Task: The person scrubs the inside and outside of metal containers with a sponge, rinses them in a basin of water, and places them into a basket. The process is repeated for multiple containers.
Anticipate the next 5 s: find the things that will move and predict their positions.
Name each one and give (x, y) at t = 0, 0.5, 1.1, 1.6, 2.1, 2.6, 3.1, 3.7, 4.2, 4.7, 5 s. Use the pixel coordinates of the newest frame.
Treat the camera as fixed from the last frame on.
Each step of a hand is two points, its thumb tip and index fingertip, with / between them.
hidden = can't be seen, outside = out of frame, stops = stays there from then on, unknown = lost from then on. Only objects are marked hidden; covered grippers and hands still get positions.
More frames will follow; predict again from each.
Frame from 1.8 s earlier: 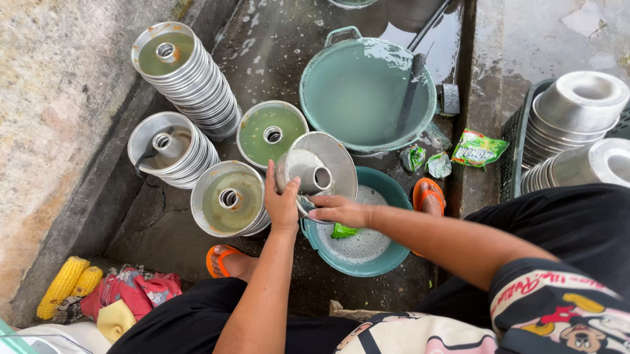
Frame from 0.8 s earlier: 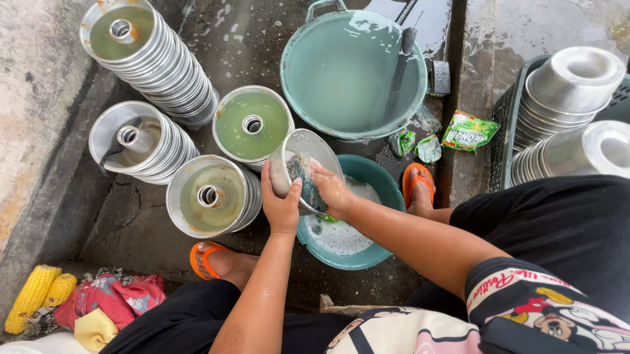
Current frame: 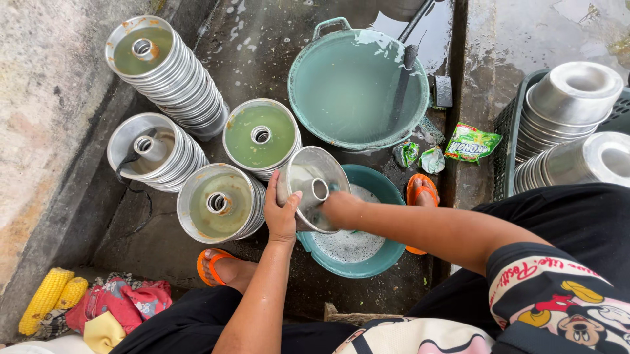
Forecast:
aluminium ring cake pan: (313, 189) (319, 190) (334, 195) (335, 195) (326, 184) (316, 179) (313, 172) (319, 176) (320, 186) (337, 201) (340, 207)
blue-green mesh scrubbing sponge: (324, 208) hidden hidden (316, 184) (328, 185) (340, 186) (335, 191) (329, 198) (334, 214) (376, 127) (334, 193)
left hand: (297, 194)/(279, 171) (295, 187)/(282, 172) (314, 195)/(297, 166) (319, 204)/(298, 167) (307, 193)/(289, 161) (307, 191)/(284, 155) (313, 188)/(281, 158) (302, 185)/(275, 163) (285, 180)/(284, 169) (299, 178)/(302, 190) (331, 188)/(335, 176)
right hand: (333, 219)/(330, 213) (317, 228)/(306, 219) (317, 204)/(314, 193) (318, 186)/(310, 176) (309, 188)/(307, 176) (342, 179)/(335, 174) (313, 207)/(311, 203) (337, 203)/(327, 185) (345, 235)/(324, 212) (372, 127)/(359, 125) (333, 180)/(332, 170)

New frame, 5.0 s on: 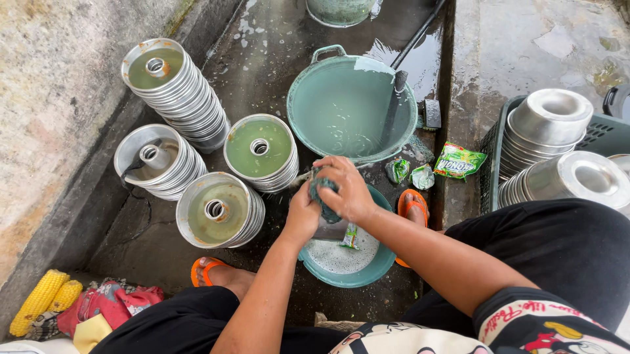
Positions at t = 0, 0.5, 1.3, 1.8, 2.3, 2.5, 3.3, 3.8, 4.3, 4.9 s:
aluminium ring cake pan: (330, 208) (332, 201) (294, 165) (326, 175) (310, 174) (315, 177) (321, 192) (347, 111) (343, 104) (334, 104)
blue-green mesh scrubbing sponge: (324, 195) (335, 156) (329, 163) (339, 190) (330, 186) (340, 183) (354, 162) (386, 120) (339, 152) (347, 126)
left hand: (322, 191)/(325, 180) (316, 190)/(322, 184) (310, 185)/(308, 173) (309, 183)/(309, 177) (296, 182)/(302, 176) (287, 182)/(303, 175) (287, 187)/(295, 189) (253, 189)/(247, 182) (246, 212)/(241, 216) (245, 205)/(241, 216)
right hand: (323, 182)/(323, 173) (326, 158)/(329, 155) (327, 156)/(328, 147) (335, 173)/(319, 173) (328, 182)/(331, 169) (333, 183)/(339, 172) (343, 165)/(338, 157) (375, 115)/(391, 105) (346, 150)/(336, 142) (351, 128)/(350, 117)

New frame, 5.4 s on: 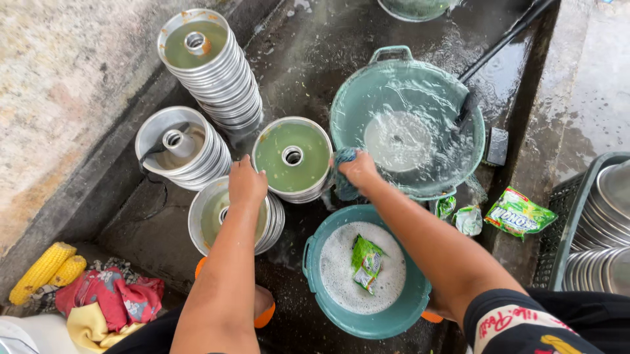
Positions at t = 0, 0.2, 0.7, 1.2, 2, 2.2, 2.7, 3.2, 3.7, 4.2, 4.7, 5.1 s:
aluminium ring cake pan: (292, 155) (295, 157) (297, 153) (292, 129) (263, 143) (297, 149) (299, 190) (311, 209) (330, 187) (321, 243) stops
blue-green mesh scrubbing sponge: (345, 169) (342, 167) (345, 167) (350, 129) (357, 228) (358, 233) (343, 268) hidden hidden hidden hidden hidden
green dish soap pouch: (367, 263) (367, 263) (367, 263) (367, 263) (367, 263) (367, 263) (367, 263) (367, 263) (358, 234) (372, 240) (384, 253) (393, 275)
left hand: (263, 172)/(248, 156) (260, 170)/(250, 160) (261, 168)/(256, 158) (266, 154)/(258, 141) (276, 168)/(242, 121) (305, 188)/(288, 131) (313, 232)/(290, 171) (326, 240)/(293, 189) (335, 221)/(317, 171) (309, 199)/(310, 178) (378, 261)/(368, 246) (374, 273)/(372, 270)
right hand: (335, 163)/(340, 157) (328, 166)/(342, 159) (334, 157)/(336, 155) (336, 123)/(336, 116) (354, 234)/(371, 216) (347, 253)/(349, 227) (358, 290)/(344, 282) (370, 249)/(380, 231) (368, 240)/(362, 232) (379, 246)/(373, 232) (387, 260)/(379, 241) (394, 259)/(389, 249)

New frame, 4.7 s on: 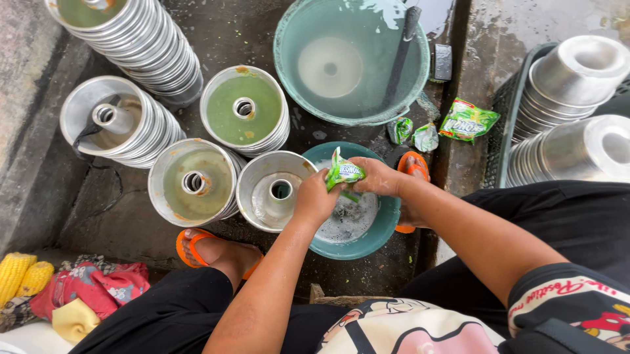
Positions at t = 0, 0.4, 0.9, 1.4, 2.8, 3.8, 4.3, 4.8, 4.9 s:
green dish soap pouch: (344, 173) (366, 199) (379, 193) (400, 195) (432, 197) (380, 181) (384, 174) (396, 186) (395, 186)
left hand: (343, 186)/(331, 176) (343, 201)/(341, 200) (340, 197)/(337, 199) (338, 182)/(339, 185) (339, 184)/(342, 175) (339, 202)/(337, 198) (333, 187)/(339, 199) (335, 201)/(340, 204) (338, 204)/(343, 209)
right hand: (352, 186)/(342, 170) (359, 184)/(353, 176) (359, 171)/(355, 170) (354, 175)/(355, 165) (366, 174)/(355, 167) (335, 189)/(328, 188) (341, 180)/(323, 187) (331, 194)/(324, 198) (331, 192)/(325, 199)

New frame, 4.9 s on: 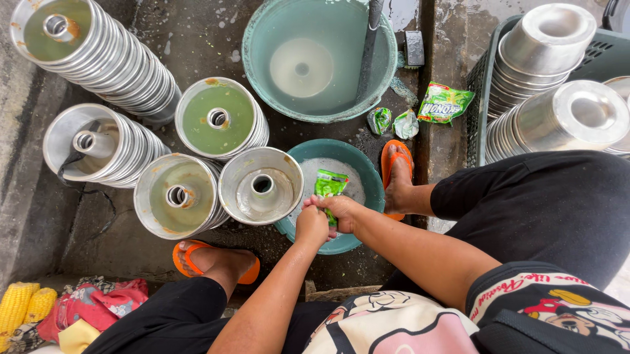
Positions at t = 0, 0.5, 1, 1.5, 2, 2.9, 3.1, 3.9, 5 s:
green dish soap pouch: (330, 189) (324, 197) (328, 214) (327, 225) (322, 212) (312, 208) (315, 207) (318, 216) (382, 124)
left hand: (320, 206)/(327, 211) (329, 208)/(331, 214) (311, 218)/(312, 217) (316, 210)/(326, 209) (319, 218)/(320, 224) (317, 223)/(323, 229) (314, 224)/(319, 232) (335, 221)/(331, 235) (265, 213)/(243, 211)
right hand: (312, 196)/(307, 203) (316, 180)/(314, 193) (331, 207)/(338, 208) (325, 198)/(320, 205) (317, 208)/(313, 213) (313, 209)/(313, 227) (313, 218)/(306, 234) (318, 200)/(314, 211) (325, 205)/(327, 203)

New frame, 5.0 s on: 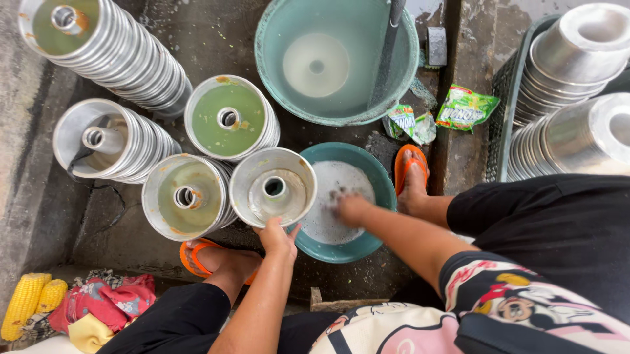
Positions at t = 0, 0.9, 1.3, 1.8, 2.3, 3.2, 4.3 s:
aluminium ring cake pan: (273, 188) (283, 187) (307, 191) (282, 189) (311, 196) (305, 175) (319, 168)
blue-green mesh scrubbing sponge: hidden (290, 219) (285, 170) hidden hidden (300, 208) hidden
left hand: (277, 217)/(255, 213) (270, 201)/(239, 188) (273, 195)/(264, 170) (266, 199)/(239, 181) (274, 195)/(275, 171) (270, 179)/(254, 156) (311, 178)/(278, 145)
right hand: (338, 209)/(340, 206) (287, 208)/(280, 206) (314, 182)/(293, 170) (274, 204)/(266, 201) (322, 187)/(308, 179) (313, 214)/(297, 210) (293, 174)/(292, 161)

